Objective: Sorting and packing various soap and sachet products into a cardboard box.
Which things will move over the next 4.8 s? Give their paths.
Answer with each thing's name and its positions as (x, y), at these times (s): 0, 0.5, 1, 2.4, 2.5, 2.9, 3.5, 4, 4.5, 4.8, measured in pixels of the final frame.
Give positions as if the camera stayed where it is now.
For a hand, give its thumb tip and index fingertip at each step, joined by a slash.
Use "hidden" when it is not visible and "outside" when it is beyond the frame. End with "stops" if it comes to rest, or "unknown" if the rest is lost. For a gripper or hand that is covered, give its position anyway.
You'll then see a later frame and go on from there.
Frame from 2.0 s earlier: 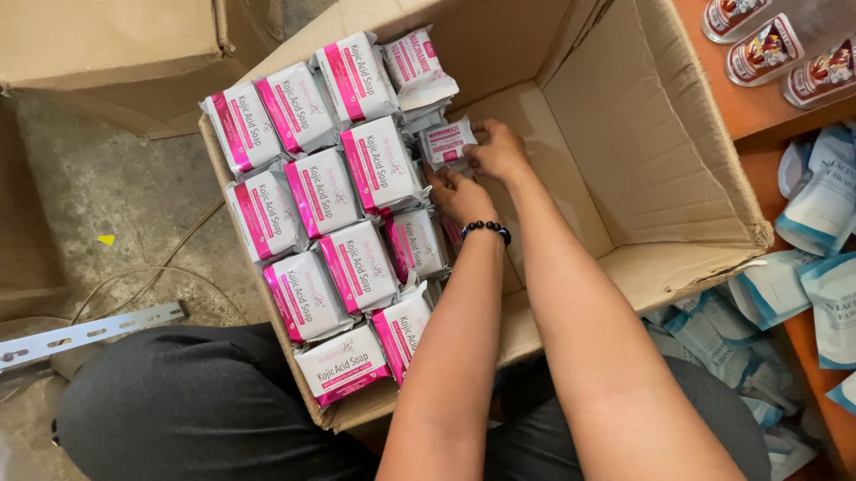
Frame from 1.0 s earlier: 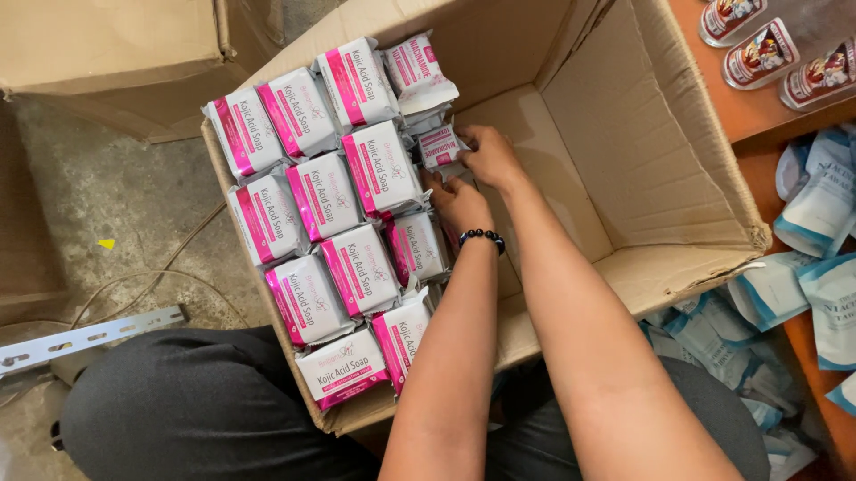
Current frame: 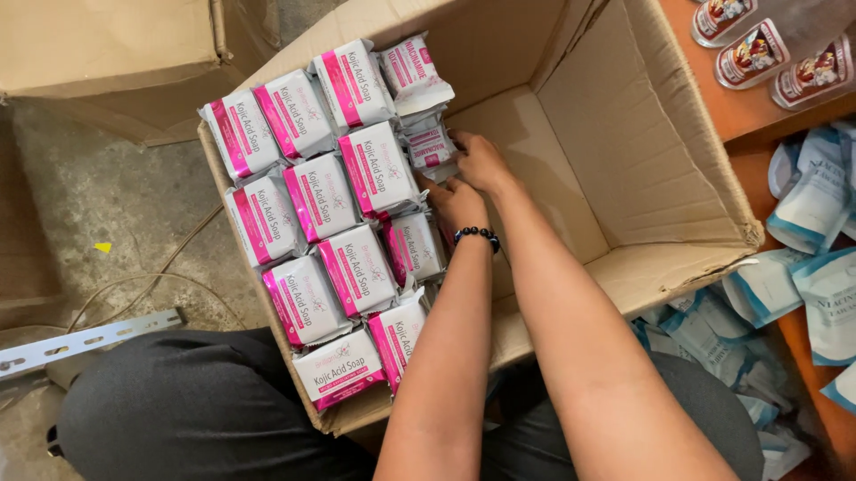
white and pink Niacinamide soap packet: (429, 147) (477, 148) stops
white and pink Niacinamide soap packet: hidden hidden hidden hidden hidden hidden hidden (684, 464) outside outside
left hand: (449, 180)/(408, 170) (509, 177)/(491, 172) (573, 346)/(556, 299) (809, 467)/(805, 453) (748, 444)/(748, 435) (627, 417)/(617, 416) (637, 428)/(629, 412) (668, 449)/(657, 442) outside outside
right hand: (456, 153)/(450, 133) (522, 132)/(519, 111) (655, 197)/(643, 171) outside outside (664, 445)/(652, 437) (662, 441)/(653, 432) outside outside outside

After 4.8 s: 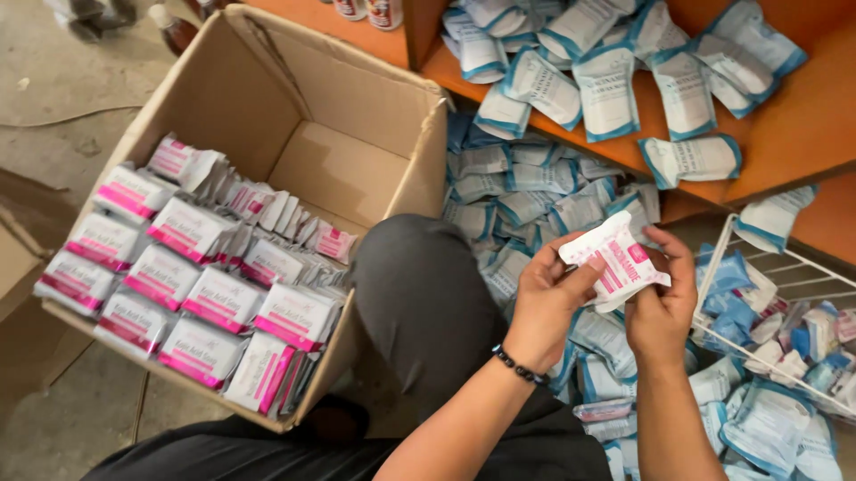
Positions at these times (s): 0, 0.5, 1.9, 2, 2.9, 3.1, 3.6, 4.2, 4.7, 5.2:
white and pink Niacinamide soap packet: (614, 262) (462, 266) (187, 197) (186, 194) (204, 190) (204, 195) (175, 193) (166, 197) (157, 198) (150, 193)
left hand: (595, 262)/(586, 237) (422, 277)/(416, 257) (151, 220)/(152, 231) (150, 220)/(150, 232) (198, 232)/(213, 221) (210, 233)/(218, 223) (169, 226)/(185, 221) (145, 224)/(187, 227) (150, 226)/(179, 244) (141, 228)/(171, 239)
right hand: (635, 268)/(652, 233) (484, 273)/(492, 223) (199, 146)/(205, 155) (200, 142)/(204, 150) (199, 138)/(210, 142) (200, 152)/(211, 158) (210, 171)/(203, 164) (185, 163)/(219, 188) (188, 162)/(216, 186) (181, 160)/(199, 185)

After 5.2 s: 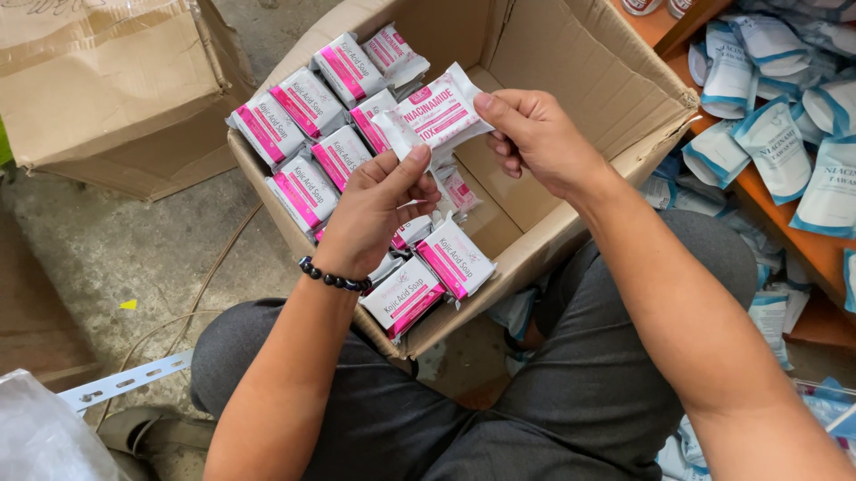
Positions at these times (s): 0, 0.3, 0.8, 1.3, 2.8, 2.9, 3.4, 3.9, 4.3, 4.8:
white and pink Niacinamide soap packet: (436, 116) (436, 119) (448, 150) (444, 154) (445, 147) (449, 142) (445, 140) (457, 132) (479, 115) (477, 110)
left hand: (416, 150)/(427, 171) (423, 163)/(416, 192) (437, 184)/(419, 178) (422, 164)/(399, 179) (403, 154)/(397, 163) (406, 146)/(396, 148) (434, 173)/(431, 153) (441, 170)/(430, 143) (492, 160)/(469, 131) (504, 131)/(467, 130)
right hand: (484, 97)/(476, 128) (479, 108)/(497, 134) (487, 126)/(481, 126) (478, 138)/(457, 129) (478, 114)/(476, 142) (479, 109)/(480, 139) (479, 136)/(474, 129) (487, 130)/(486, 126) (503, 101)/(502, 100) (506, 108)/(492, 97)

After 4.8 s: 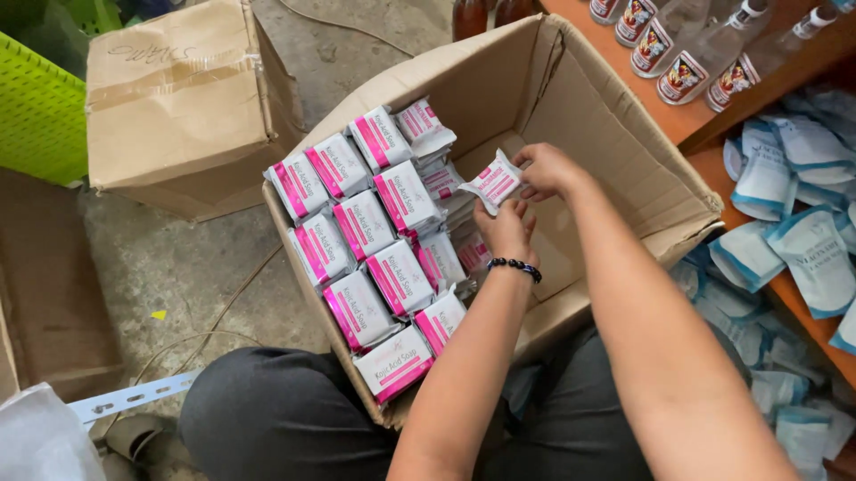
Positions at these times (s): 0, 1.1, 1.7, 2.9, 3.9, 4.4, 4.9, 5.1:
white and pink Niacinamide soap packet: (494, 182) (461, 185) (442, 187) (436, 188) (454, 172) stops
left hand: (517, 204)/(485, 197) (486, 194)/(445, 189) (468, 198)/(428, 197) (468, 195)/(426, 194) (537, 213)/(501, 198) (566, 345)/(556, 319) outside outside/(721, 463)
right hand: (524, 181)/(511, 169) (482, 180)/(479, 175) (465, 194)/(458, 177) (464, 197)/(450, 180) (524, 168)/(527, 149) (637, 289)/(639, 271) outside outside

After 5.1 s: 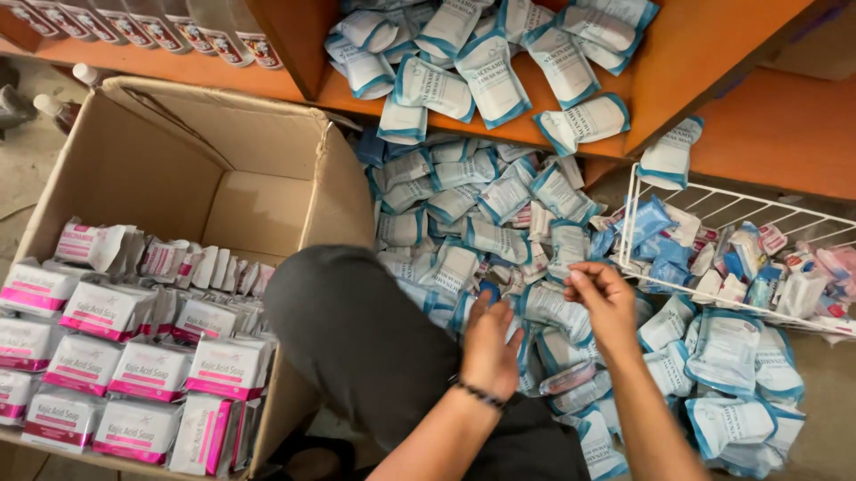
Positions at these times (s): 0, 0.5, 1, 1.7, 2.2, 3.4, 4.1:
white and pink Niacinamide soap packet: hidden hidden hidden (492, 270) (537, 236) (105, 296) (48, 334)
left hand: (502, 305)/(489, 292) (503, 290)/(494, 274) (492, 289)/(474, 276) (494, 287)/(473, 275) (534, 248)/(520, 232) (79, 331)/(93, 305) outside
right hand: (577, 276)/(572, 270) (509, 280)/(501, 277) (484, 289)/(481, 283) (499, 275)/(499, 272) (561, 234)/(558, 228) (123, 303)/(113, 273) outside/(45, 293)

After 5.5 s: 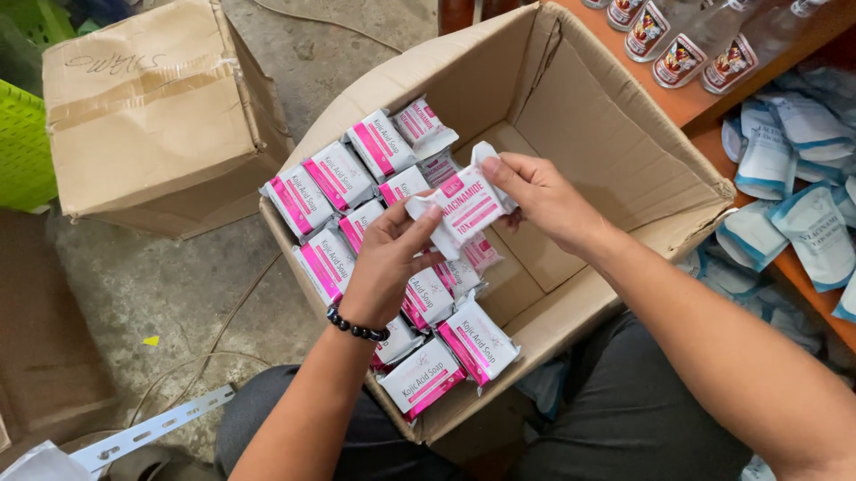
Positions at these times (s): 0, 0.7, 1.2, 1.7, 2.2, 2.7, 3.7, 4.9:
white and pink Niacinamide soap packet: (464, 203) (459, 221) (469, 239) (467, 237) (457, 245) (456, 224) (451, 182) (455, 174)
left hand: (432, 209)/(441, 195) (445, 216)/(457, 216) (463, 234)/(467, 239) (455, 236)/(460, 224) (441, 224)/(439, 210) (414, 214)/(427, 192) (422, 218)/(419, 205) (479, 188)/(459, 183)
right hand: (491, 163)/(476, 190) (474, 176)/(472, 214) (469, 193)/(470, 220) (473, 206)/(459, 204) (477, 212)/(461, 203) (489, 190)/(477, 183) (488, 183)/(482, 182) (484, 170)/(479, 159)

